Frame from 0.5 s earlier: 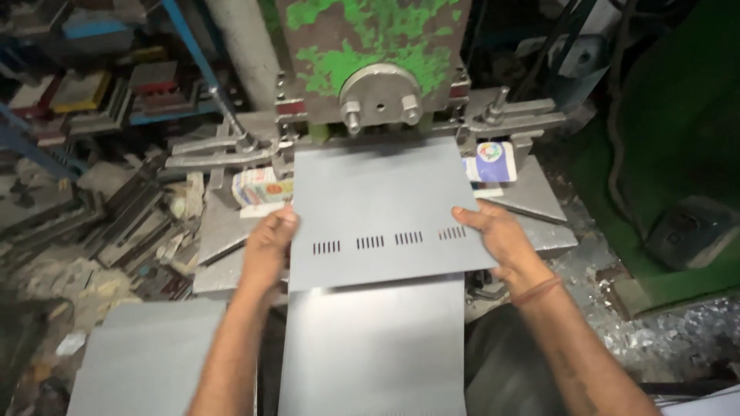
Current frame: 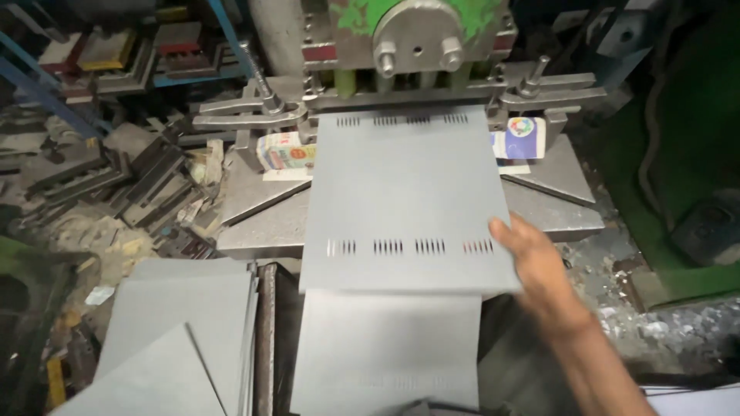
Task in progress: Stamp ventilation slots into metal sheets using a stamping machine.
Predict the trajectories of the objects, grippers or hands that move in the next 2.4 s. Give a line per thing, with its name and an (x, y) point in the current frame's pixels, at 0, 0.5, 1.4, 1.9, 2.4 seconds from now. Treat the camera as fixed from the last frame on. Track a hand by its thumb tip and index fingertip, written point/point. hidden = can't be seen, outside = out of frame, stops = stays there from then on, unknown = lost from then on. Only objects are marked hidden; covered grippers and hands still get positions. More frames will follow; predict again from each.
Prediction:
grey metal sheet with ventilation slots: (407, 199) (395, 310) stops
plain grey metal sheet: (158, 321) (142, 331) (423, 178) (416, 177) (413, 196)
right hand: (495, 227)/(478, 218) (437, 303)/(429, 296) (489, 182)/(483, 178) (488, 176)/(483, 172) (493, 219)/(494, 232)

